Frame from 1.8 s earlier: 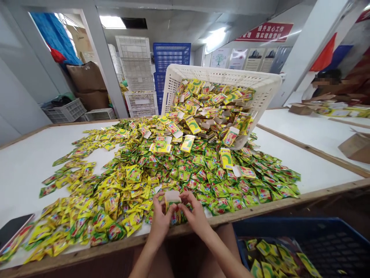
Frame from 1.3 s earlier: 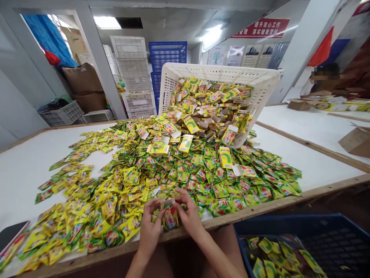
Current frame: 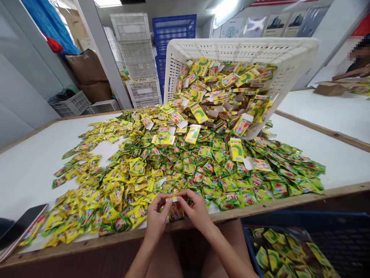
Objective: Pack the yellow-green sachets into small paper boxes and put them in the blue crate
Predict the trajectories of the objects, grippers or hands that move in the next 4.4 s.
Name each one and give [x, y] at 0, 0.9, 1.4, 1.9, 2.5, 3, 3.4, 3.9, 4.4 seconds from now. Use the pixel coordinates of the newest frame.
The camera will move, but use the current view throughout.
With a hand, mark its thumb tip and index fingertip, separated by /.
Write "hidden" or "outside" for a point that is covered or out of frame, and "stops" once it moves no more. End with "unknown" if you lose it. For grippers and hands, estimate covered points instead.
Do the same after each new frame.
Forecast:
small yellow-green paper box: [175, 208] [232, 221] hidden hidden hidden hidden hidden hidden hidden
small yellow-green paper box: [258, 164] [258, 164] [258, 164] [268, 160] [97, 225] [134, 217] [147, 204] [133, 211] [141, 218]
bunch of yellow-green sachets: hidden hidden hidden hidden hidden [162, 192] [166, 192] [176, 193] [173, 198]
right hand: [180, 198]/[176, 197] [243, 218]/[237, 211] [273, 192]/[270, 185] [259, 165]/[260, 165] [147, 217]/[142, 199] [166, 194]/[165, 195] [171, 190]/[171, 192] [175, 192]/[177, 182] [178, 195]/[179, 192]

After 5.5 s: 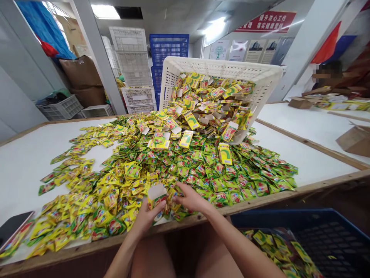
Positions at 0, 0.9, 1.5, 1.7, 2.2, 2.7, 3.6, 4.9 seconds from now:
small yellow-green paper box: [157, 201] [164, 203] [164, 204] [164, 204] [165, 206] [162, 203] [160, 209] hidden
bunch of yellow-green sachets: [174, 195] [168, 185] [167, 190] [170, 186] [164, 192] hidden hidden hidden
left hand: [166, 202]/[165, 194] [174, 204]/[174, 201] [175, 203]/[175, 199] [174, 203]/[173, 201] [174, 205]/[173, 204] [167, 201]/[161, 191] [157, 202]/[155, 194] [159, 202]/[160, 199]
right hand: [174, 198]/[171, 189] [170, 187]/[169, 186] [172, 190]/[171, 192] [173, 188]/[172, 190] [166, 196]/[164, 193] [169, 198]/[170, 191] [165, 200]/[161, 193] [269, 207]/[268, 202]

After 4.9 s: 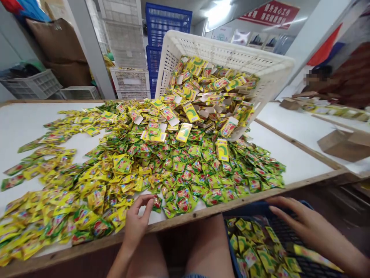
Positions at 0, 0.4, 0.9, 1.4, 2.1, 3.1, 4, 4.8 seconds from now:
small yellow-green paper box: [223, 150] [222, 148] [143, 212] [132, 211] [132, 210] [141, 216] [150, 216] [156, 206]
bunch of yellow-green sachets: hidden hidden hidden hidden [139, 171] [160, 190] [155, 196] [156, 197]
left hand: [153, 202]/[154, 198] [151, 205]/[150, 200] [143, 205]/[143, 190] [131, 201]/[128, 194] [134, 202]/[131, 194] [141, 208]/[143, 189] [166, 207]/[162, 200] [170, 208]/[166, 197]
right hand: [269, 208]/[267, 202] [219, 155]/[230, 149] [152, 217]/[149, 213] [131, 176]/[123, 171] [140, 174]/[143, 170] [165, 189]/[161, 192] [163, 194]/[157, 192] [162, 198]/[161, 200]

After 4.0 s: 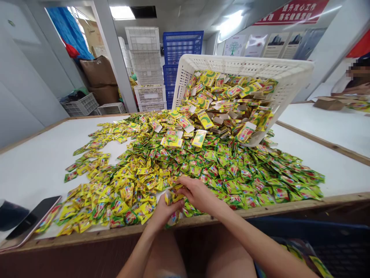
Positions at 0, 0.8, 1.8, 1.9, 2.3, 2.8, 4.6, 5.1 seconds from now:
small yellow-green paper box: [172, 207] [176, 200] [179, 202] [177, 203] [173, 205] [173, 205] hidden hidden
small yellow-green paper box: [199, 138] [199, 138] [199, 138] [199, 138] [199, 138] [199, 138] [198, 135] [164, 195]
left hand: [184, 201]/[181, 196] [188, 203]/[184, 194] [177, 200]/[172, 191] [176, 201]/[175, 196] [172, 201]/[174, 197] [172, 198]/[172, 195] [169, 199]/[169, 193] [160, 195]/[156, 187]
right hand: [182, 189]/[177, 187] [181, 194]/[180, 195] [184, 196]/[184, 193] [182, 197]/[180, 197] [178, 199]/[175, 197] [177, 196]/[175, 196] [199, 140]/[205, 136] [176, 204]/[172, 200]

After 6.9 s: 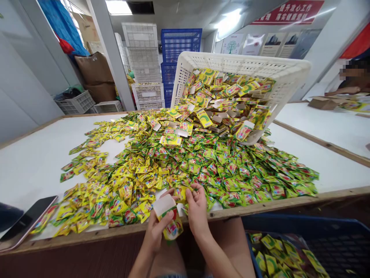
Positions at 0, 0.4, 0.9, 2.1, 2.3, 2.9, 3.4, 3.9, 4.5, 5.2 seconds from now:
small yellow-green paper box: [168, 217] [168, 206] [174, 195] [171, 201] [171, 202] [172, 203] [173, 205] hidden hidden hidden
small yellow-green paper box: [170, 140] [170, 140] [170, 140] [170, 140] [170, 140] [170, 140] [170, 140] [170, 140] [164, 146] [171, 199]
bunch of yellow-green sachets: [183, 193] [193, 184] [172, 189] hidden hidden hidden hidden hidden hidden hidden
left hand: [173, 209]/[173, 198] [177, 200]/[178, 194] [184, 198]/[182, 192] [172, 200]/[173, 198] [168, 197]/[168, 189] [170, 195]/[171, 195] [169, 203]/[170, 198] [169, 201]/[167, 192] [164, 202]/[164, 197] [170, 205]/[165, 190]
right hand: [187, 188]/[191, 186] [188, 185]/[188, 180] [184, 194]/[172, 189] [177, 197]/[173, 197] [178, 195]/[174, 187] [174, 196]/[172, 196] [175, 201]/[172, 199] [274, 218]/[275, 209] [168, 153]/[166, 143] [173, 195]/[169, 187]

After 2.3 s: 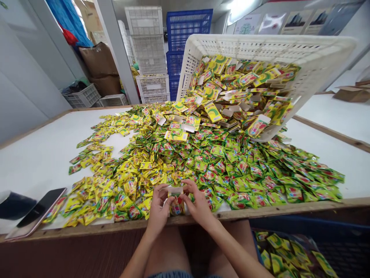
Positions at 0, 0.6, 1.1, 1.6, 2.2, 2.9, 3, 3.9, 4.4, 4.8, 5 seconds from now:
small yellow-green paper box: [176, 135] [176, 135] [176, 135] [176, 135] [168, 142] [176, 199] [167, 210] [152, 204] [159, 203] [158, 205] [156, 205]
bunch of yellow-green sachets: hidden hidden hidden hidden hidden hidden hidden [158, 179] [177, 189] [191, 186] [183, 191]
left hand: [173, 195]/[173, 187] [175, 193]/[176, 193] [174, 201]/[175, 196] [173, 200]/[172, 190] [168, 200]/[169, 194] [174, 204]/[170, 188] [173, 205]/[173, 196] [164, 202]/[163, 193] [166, 197]/[167, 190] [166, 201]/[167, 191] [164, 200]/[165, 192]
right hand: [183, 194]/[179, 185] [179, 194]/[177, 194] [180, 199]/[177, 197] [291, 225]/[292, 215] [173, 149]/[171, 138] [178, 194]/[173, 185] [171, 205]/[162, 199] [156, 181]/[160, 182] [176, 190]/[176, 187] [192, 184]/[197, 188] [184, 188]/[190, 192]

